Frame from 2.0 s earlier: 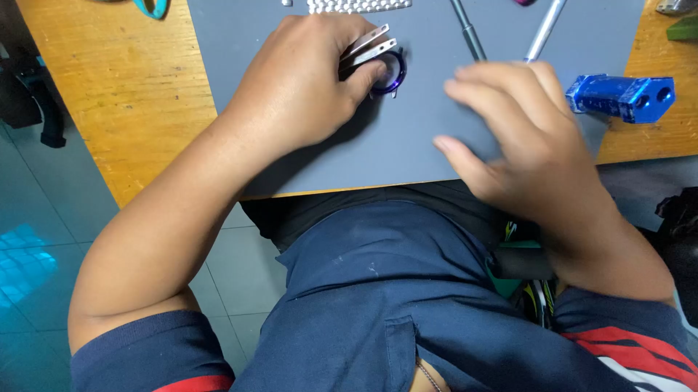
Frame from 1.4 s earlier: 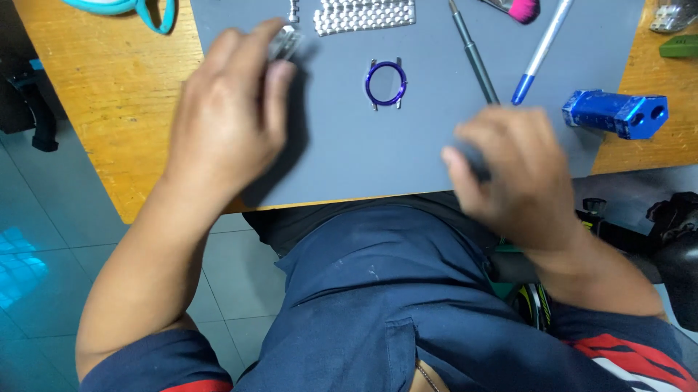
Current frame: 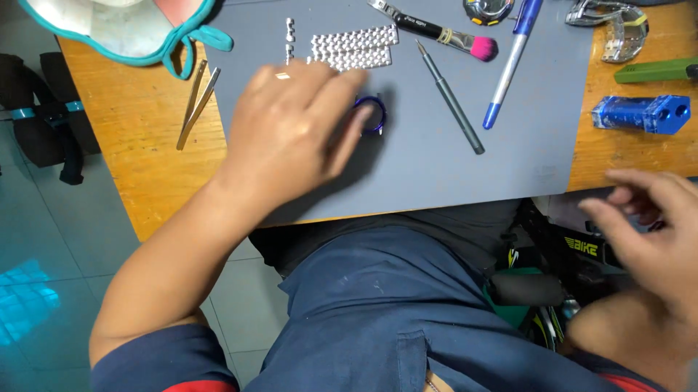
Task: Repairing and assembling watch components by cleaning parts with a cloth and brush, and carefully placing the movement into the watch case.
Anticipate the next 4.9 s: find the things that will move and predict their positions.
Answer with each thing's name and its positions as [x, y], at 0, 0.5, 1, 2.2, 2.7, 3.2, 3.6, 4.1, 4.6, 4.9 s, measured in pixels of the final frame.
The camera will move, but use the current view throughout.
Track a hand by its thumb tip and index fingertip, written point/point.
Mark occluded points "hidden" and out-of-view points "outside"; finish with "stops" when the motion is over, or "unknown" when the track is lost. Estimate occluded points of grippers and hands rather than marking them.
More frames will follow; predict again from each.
black watch dial: hidden hidden outside [394, 72] [395, 78] [393, 60] [399, 76] [402, 88] [405, 100] [404, 99]
dark blue-grey cleaning cloth: hidden hidden hidden outside outside outside outside [388, 8] outside [382, 8]
left hand: [361, 97]/[361, 69] [380, 51]/[384, 33] [386, 69]/outside [408, 93]/[391, 34] [412, 99]/[403, 43] [410, 91]/[397, 26] [414, 105]/[403, 31] [412, 118]/[408, 83] [414, 111]/[408, 63] [404, 102]/[394, 85]

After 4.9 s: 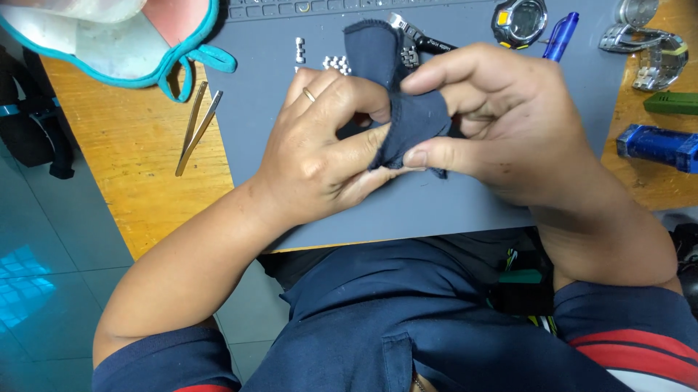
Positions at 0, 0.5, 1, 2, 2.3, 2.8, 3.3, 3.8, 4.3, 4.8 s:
black watch dial: [414, 148] [413, 147] [412, 146] [409, 141] [408, 140] [405, 143] [407, 132] [398, 122] [398, 139] hidden
dark blue-grey cleaning cloth: [401, 100] [407, 117] [423, 98] [403, 97] [401, 86] [411, 101] [435, 104] [450, 114] [424, 89] [410, 93]
left hand: [413, 150]/[403, 133] [421, 161]/[414, 131] [424, 153]/[414, 112] [416, 146]/[414, 105] [417, 145]/[417, 102] [418, 145]/[419, 114] [417, 145]/[407, 104] [409, 149]/[402, 74] [389, 161]/[426, 125] [389, 148]/[412, 99]
right hand: [419, 162]/[415, 86] [426, 162]/[415, 70] [439, 143]/[442, 61] [419, 158]/[425, 61] [431, 139]/[443, 46] [425, 159]/[420, 65] [428, 150]/[431, 56] [466, 114]/[474, 72] [408, 142]/[410, 120] [405, 152]/[409, 125]

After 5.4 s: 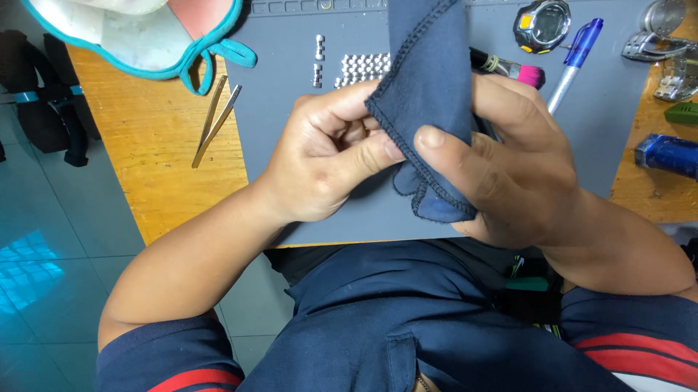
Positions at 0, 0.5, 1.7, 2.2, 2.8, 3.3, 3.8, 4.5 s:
black watch dial: hidden hidden hidden hidden [398, 100] hidden hidden [423, 139]
dark blue-grey cleaning cloth: [428, 96] [418, 92] [414, 89] [412, 94] [477, 89] [430, 87] [444, 109] [470, 110]
left hand: [406, 154]/[421, 107] [386, 129]/[414, 74] [388, 133]/[403, 85] [384, 126]/[395, 61] [392, 133]/[400, 64] [392, 145]/[399, 80] [403, 136]/[390, 61] [412, 175]/[424, 119]
right hand: [416, 159]/[416, 144] [404, 153]/[412, 141] [410, 172]/[408, 140] [419, 176]/[406, 133] [454, 148]/[471, 87] [430, 147]/[430, 116] [462, 165]/[467, 109] [450, 146]/[466, 61]

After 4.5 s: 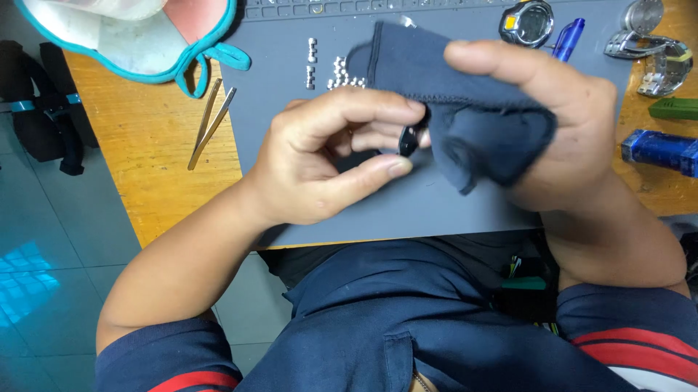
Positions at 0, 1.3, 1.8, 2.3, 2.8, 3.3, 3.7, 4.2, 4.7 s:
black watch dial: [412, 133] [404, 137] [398, 137] [403, 128] [402, 135] [405, 132] [406, 128] [407, 124] [409, 120]
dark blue-grey cleaning cloth: [458, 103] [445, 128] [437, 121] [450, 109] [444, 153] [445, 147] [446, 139] [445, 138] [455, 107]
left hand: [402, 169]/[412, 112] [428, 154]/[400, 112] [428, 151]/[407, 113] [417, 133]/[425, 86] [424, 147]/[401, 117] [421, 142]/[411, 112] [419, 139]/[434, 99] [421, 138]/[436, 99] [423, 139]/[408, 94]
right hand: [439, 140]/[452, 54] [435, 148]/[438, 70] [432, 141]/[436, 73] [437, 122]/[446, 62] [432, 140]/[418, 128] [436, 132]/[423, 122] [426, 151]/[424, 129] [430, 145]/[421, 127] [453, 107]/[436, 92]

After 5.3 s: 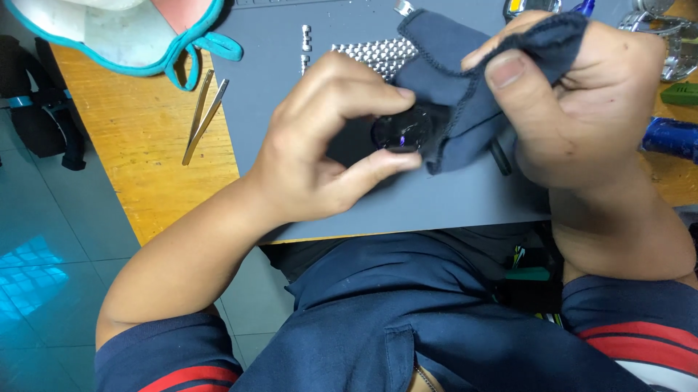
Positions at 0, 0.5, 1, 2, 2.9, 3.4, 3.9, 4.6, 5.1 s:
purple watch case: hidden hidden [386, 136] [386, 136] [403, 133] stops
black watch dial: [401, 128] [411, 124] [392, 97] [448, 119] [454, 136] [420, 138] [410, 140] stops
dark blue-grey cleaning cloth: [467, 85] [431, 153] [636, 44] hidden hidden hidden hidden hidden hidden
left hand: [415, 155]/[403, 98] [419, 147]/[410, 90] [392, 126]/[398, 71] [376, 167]/[382, 101] [389, 148]/[383, 114] [389, 152]/[372, 129] [387, 152]/[371, 131] [388, 144]/[373, 132] [392, 145]/[376, 129]
right hand: [481, 67]/[467, 63] [444, 153]/[438, 158] [639, 103]/[651, 72] [450, 121]/[462, 107] [457, 157]/[489, 139] [414, 159]/[419, 139] [409, 154]/[418, 140] stops

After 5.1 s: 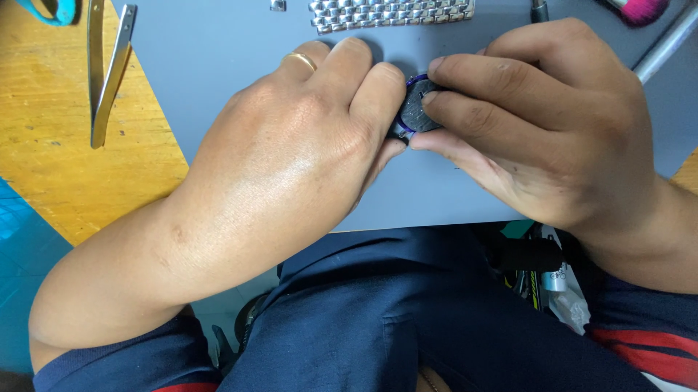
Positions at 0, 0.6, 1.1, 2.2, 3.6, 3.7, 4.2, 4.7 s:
purple watch case: [420, 105] [422, 103] [421, 103] [425, 98] [416, 144] [414, 152] [422, 142] [422, 142]
black watch dial: [423, 106] [425, 104] [422, 103] [423, 100] [420, 160] stops
left hand: [394, 118]/[371, 96] [396, 120]/[371, 95] [395, 113]/[369, 95] [393, 108]/[367, 90] [367, 157]/[353, 144] [371, 152]/[341, 150] [368, 120]/[332, 123] [445, 236]/[500, 37]
right hand: [418, 126]/[434, 107] [422, 122]/[434, 100] [439, 113]/[437, 99] [440, 99]/[419, 95] [463, 138]/[425, 71] [538, 29]/[524, 0] outside [537, 154]/[557, 211]

